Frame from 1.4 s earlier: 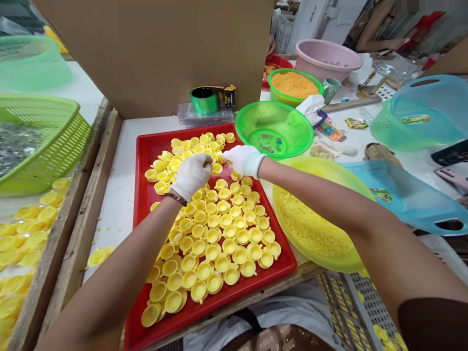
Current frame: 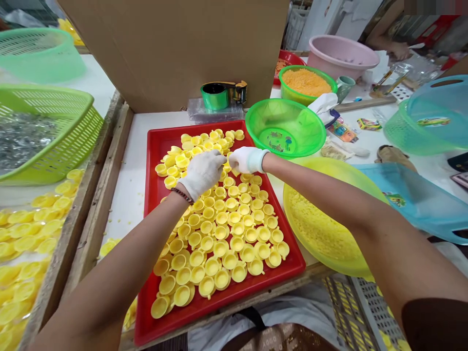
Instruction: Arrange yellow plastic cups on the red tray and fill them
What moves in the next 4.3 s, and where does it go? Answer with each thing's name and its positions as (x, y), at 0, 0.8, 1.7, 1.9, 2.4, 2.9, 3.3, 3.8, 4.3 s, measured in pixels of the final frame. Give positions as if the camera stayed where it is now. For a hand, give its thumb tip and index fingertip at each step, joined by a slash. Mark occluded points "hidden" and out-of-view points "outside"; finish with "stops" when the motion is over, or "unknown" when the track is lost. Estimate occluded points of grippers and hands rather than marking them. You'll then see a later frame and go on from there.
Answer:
left hand: (220, 165)/(221, 167) (220, 168)/(218, 173) (203, 152)/(208, 154) (198, 162)/(202, 164) (183, 171)/(183, 173) (171, 173)/(169, 176) (162, 180)/(163, 183) (160, 171)/(162, 171) (163, 172)/(164, 173)
right hand: (237, 169)/(232, 166) (250, 165)/(243, 162) (224, 146)/(219, 148) (236, 154)/(233, 156) (220, 159)/(218, 162) (211, 166)/(210, 167) (203, 171)/(199, 175) (196, 163)/(191, 164) (188, 167)/(182, 171)

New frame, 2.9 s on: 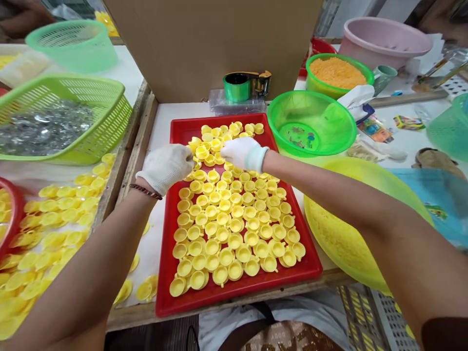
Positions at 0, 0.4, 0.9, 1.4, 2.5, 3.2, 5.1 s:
yellow bowl of yellow granules: (366, 222) (366, 222) (366, 222) (366, 222) (366, 222) (366, 222) (456, 223)
left hand: (191, 162)/(189, 166) (183, 169)/(183, 172) (181, 160)/(182, 160) (184, 161)/(184, 162) (187, 141)/(190, 143) (221, 147)/(222, 141) (172, 184)/(171, 188)
right hand: (230, 158)/(228, 160) (221, 162)/(217, 166) (215, 155)/(210, 156) (207, 158)/(201, 161) (214, 126)/(215, 129) (245, 151)/(244, 146) (318, 192)/(318, 185)

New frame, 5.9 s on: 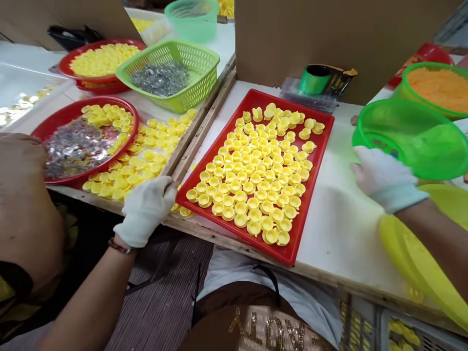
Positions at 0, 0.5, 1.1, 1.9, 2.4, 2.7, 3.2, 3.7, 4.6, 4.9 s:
red rectangular tray: (262, 168) (269, 175) (278, 179) (269, 199) (298, 181) (305, 174) (306, 171) (309, 172) (308, 173) (301, 173)
left hand: (175, 182)/(172, 190) (188, 201)/(189, 203) (196, 192)/(195, 197) (186, 162)/(182, 165) (220, 138)/(222, 137) (223, 128)/(222, 125) (196, 172)/(196, 171) (106, 130)/(101, 128) (208, 160)/(212, 161) (213, 148)/(218, 149)

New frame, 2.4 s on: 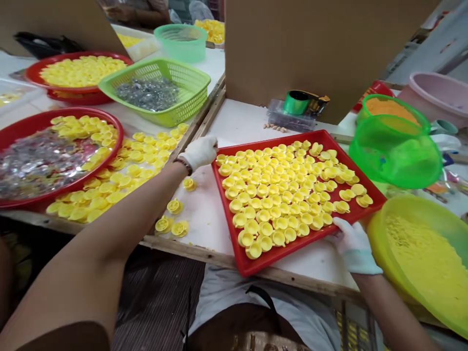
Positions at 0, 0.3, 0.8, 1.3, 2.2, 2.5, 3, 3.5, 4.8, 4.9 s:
red rectangular tray: (291, 193) (296, 185) (296, 183) (298, 184) (296, 185) (292, 185) (290, 184) (289, 182) (284, 169) (282, 169)
left hand: (213, 153)/(215, 151) (216, 143)/(215, 140) (188, 188)/(188, 187) (87, 144)/(80, 143) (200, 175)/(204, 176) (206, 163)/(210, 163) (216, 157)/(216, 158) (222, 187)/(228, 184) (238, 222)/(243, 213) (239, 239)/(247, 227)
right hand: (331, 219)/(339, 217) (323, 216)/(337, 215) (321, 222)/(335, 226) (331, 216)/(334, 214) (335, 211)/(342, 210) (336, 211)/(340, 210) (332, 205)/(337, 207) (289, 223)/(289, 229) (283, 204)/(281, 211) (279, 201)/(278, 210)

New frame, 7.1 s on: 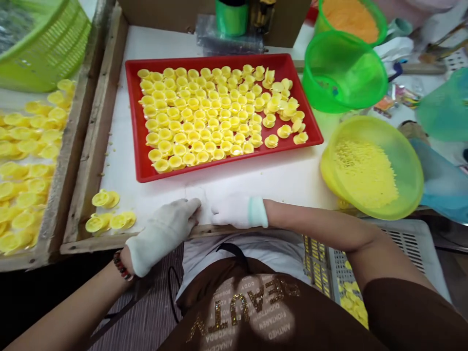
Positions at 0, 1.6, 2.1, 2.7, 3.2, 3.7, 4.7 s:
right hand: (220, 222)/(221, 223) (287, 198)/(284, 200) (326, 205)/(319, 207) (297, 191)/(288, 193) (304, 199)/(300, 202) (297, 193)/(292, 196) (208, 190)/(209, 193)

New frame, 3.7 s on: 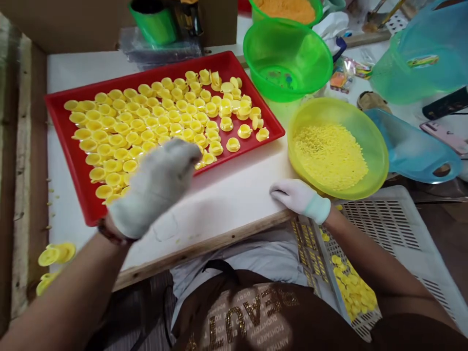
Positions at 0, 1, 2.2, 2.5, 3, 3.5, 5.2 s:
red rectangular tray: (165, 129) (165, 129) (165, 158) (159, 160) (147, 158) stops
small yellow plastic cup: hidden hidden hidden (227, 155) (242, 170) (251, 175) hidden
left hand: (197, 157)/(202, 163) (158, 206)/(157, 201) (180, 210)/(180, 207) (230, 204)/(230, 194) (238, 196)/(234, 194) (248, 183)/(244, 184) unknown
right hand: (273, 193)/(269, 197) (173, 217)/(177, 218) (226, 188)/(225, 187) (231, 157)/(233, 161) (249, 171)/(249, 175) (258, 173)/(248, 168) (261, 153)/(256, 150)

